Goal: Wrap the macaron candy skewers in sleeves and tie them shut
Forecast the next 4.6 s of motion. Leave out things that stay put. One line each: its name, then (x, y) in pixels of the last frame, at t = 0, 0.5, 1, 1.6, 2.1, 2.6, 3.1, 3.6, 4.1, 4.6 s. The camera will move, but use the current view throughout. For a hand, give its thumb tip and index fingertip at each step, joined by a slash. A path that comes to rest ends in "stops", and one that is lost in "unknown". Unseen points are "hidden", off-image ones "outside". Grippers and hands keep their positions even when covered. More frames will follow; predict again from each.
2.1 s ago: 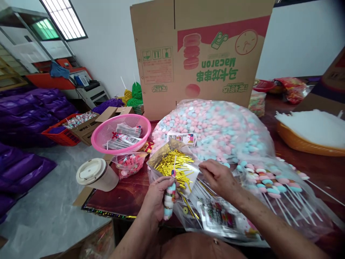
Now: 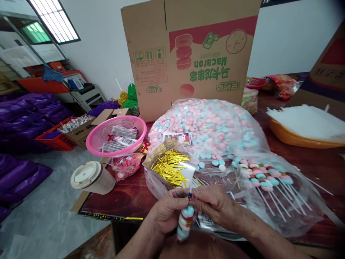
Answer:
wrapped macaron candy skewer: (186, 218) (197, 197) (217, 189) (235, 168) (264, 193) hidden hidden hidden hidden hidden
clear printed candy sleeve: hidden hidden hidden hidden hidden hidden (229, 196) (227, 194) (226, 186) (235, 193)
gold twist tie: (190, 198) (200, 182) hidden hidden (261, 197) hidden hidden hidden hidden hidden
left hand: (191, 203)/(195, 198) (200, 182)/(192, 178) unknown
right hand: (191, 203)/(192, 213) (206, 187)/(204, 194) (208, 185)/(207, 192) (250, 190)/(244, 177) (291, 179)/(263, 180) outside (252, 194)/(247, 185) (239, 191)/(237, 197) (239, 188)/(233, 186) (247, 191)/(254, 203)

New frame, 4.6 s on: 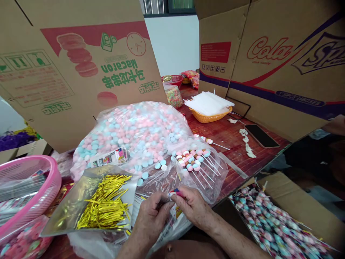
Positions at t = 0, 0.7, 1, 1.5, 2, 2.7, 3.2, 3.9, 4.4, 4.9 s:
pastel macaron candy skewer: hidden (197, 165) (207, 163) (198, 189) (197, 188) (195, 203) (187, 187) (187, 190) (186, 197) (177, 185)
clear printed candy sleeve: (171, 198) (166, 188) (166, 187) (168, 193) (168, 196) (176, 208) (171, 189) (170, 193) (169, 198) (165, 178)
left hand: (172, 202)/(172, 205) (156, 197)/(161, 189) (153, 199)/(160, 189) (155, 201)/(162, 192) (158, 204)/(166, 198) (167, 207)/(174, 202) (162, 192)/(161, 195) (171, 208)/(164, 198) (175, 216)/(169, 201) (143, 178)/(129, 166)
right hand: (174, 195)/(182, 204) (202, 171)/(201, 173) (223, 173)/(217, 171) (231, 190)/(219, 187) (231, 189)/(222, 189) (221, 198)/(215, 200) (210, 193)/(206, 197) (219, 193)/(209, 194) (217, 201)/(208, 203) (197, 200)/(197, 211)

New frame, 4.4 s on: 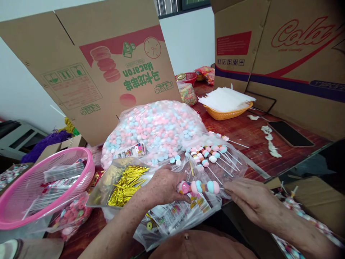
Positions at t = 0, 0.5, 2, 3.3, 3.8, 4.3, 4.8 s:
pastel macaron candy skewer: (200, 187) (191, 177) (174, 182) (165, 172) (166, 174) (168, 174) (166, 177)
clear printed candy sleeve: (184, 188) (180, 170) (165, 177) (163, 171) (170, 176) (171, 176) (168, 177)
left hand: (190, 203)/(184, 190) (161, 167)/(149, 157) (149, 161)/(158, 165) (171, 164)/(176, 172) (164, 171)/(175, 173) (180, 181)/(184, 184) (183, 193)/(184, 202)
right hand: (231, 193)/(222, 195) (210, 191)/(211, 202) (194, 198)/(192, 204) (185, 194)/(187, 206) (186, 191)/(189, 204) (187, 189)/(185, 197) (188, 195)/(185, 198)

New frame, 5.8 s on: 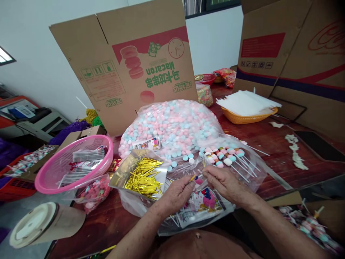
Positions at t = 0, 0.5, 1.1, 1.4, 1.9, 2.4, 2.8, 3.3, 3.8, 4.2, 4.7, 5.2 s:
pastel macaron candy skewer: (186, 185) (181, 196) (164, 218) (154, 207) (129, 222) (144, 210) (157, 211) (172, 223) (189, 168) (191, 163) (250, 172) hidden
clear printed candy sleeve: (188, 183) (181, 196) (164, 218) (154, 207) (129, 222) (144, 210) (157, 211) (171, 227) (189, 168) (191, 163) (250, 172) hidden
gold twist tie: hidden hidden hidden hidden hidden (146, 191) (161, 187) (176, 198) (183, 184) hidden hidden hidden
left hand: (195, 183)/(199, 186) (192, 188)/(192, 191) (182, 206)/(178, 217) (167, 208)/(171, 207) (130, 201)/(133, 201) (149, 192)/(150, 192) (160, 189)/(164, 199) (176, 198)/(178, 193) (174, 171)/(178, 167) (195, 186)/(196, 187) (224, 196)/(221, 198) (199, 194)/(191, 191)
right hand: (205, 174)/(208, 183) (187, 182)/(186, 188) (183, 199)/(173, 198) (174, 211)/(179, 220) (152, 178)/(153, 181) (149, 190)/(152, 196) (164, 190)/(164, 195) (173, 200)/(176, 211) (190, 187)/(188, 189) (194, 188)/(196, 196) (245, 176)/(242, 175) (303, 207)/(300, 203)

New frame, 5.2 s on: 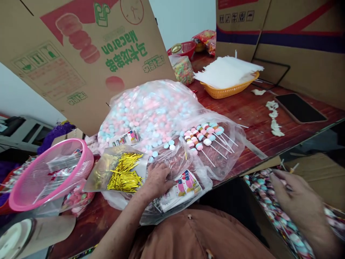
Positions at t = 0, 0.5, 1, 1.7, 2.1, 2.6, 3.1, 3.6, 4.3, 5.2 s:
pastel macaron candy skewer: hidden hidden hidden hidden hidden hidden (221, 115) (206, 132) (180, 170) (152, 175)
clear printed candy sleeve: (181, 184) (176, 180) (175, 169) (169, 161) (172, 166) (174, 162) (170, 154) (171, 165) (164, 175) (153, 176)
left hand: (178, 182)/(171, 180) (165, 181)/(166, 186) (168, 173)/(169, 162) (167, 162)/(169, 162) (173, 172)/(170, 173) unknown
right hand: (272, 177)/(270, 173) (184, 178)/(182, 176) (172, 167)/(177, 176) (170, 161)/(173, 165) (174, 166)/(178, 170) (179, 163)/(188, 168) (233, 113)/(232, 117) (244, 141)/(236, 137) (214, 172)/(206, 174) (170, 187)/(177, 195)

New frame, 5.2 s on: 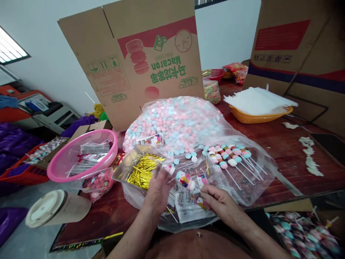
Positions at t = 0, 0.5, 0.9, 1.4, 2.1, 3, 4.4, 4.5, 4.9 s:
pastel macaron candy skewer: (181, 177) (170, 175) (167, 169) (171, 188) (164, 216) (129, 215) (136, 216) (141, 212) (151, 210)
clear printed candy sleeve: (182, 178) (172, 177) (167, 169) (174, 188) (164, 216) (129, 213) (135, 216) (139, 212) (150, 210)
gold twist tie: hidden hidden hidden hidden hidden hidden hidden (158, 178) (152, 187)
left hand: (162, 164)/(161, 161) (179, 170)/(180, 179) (187, 175)/(197, 186) (178, 191)/(176, 188) (178, 194)/(178, 200) (135, 205)/(141, 205) (137, 194)/(138, 195) (140, 192)/(141, 193) (153, 186)/(155, 191)
right hand: (200, 193)/(204, 204) (185, 194)/(191, 207) (184, 192)/(187, 203) (191, 188)/(197, 200) (180, 185)/(174, 180) (156, 185)/(161, 189) (157, 182)/(158, 186) (159, 178)/(160, 183) (154, 189)/(159, 197)

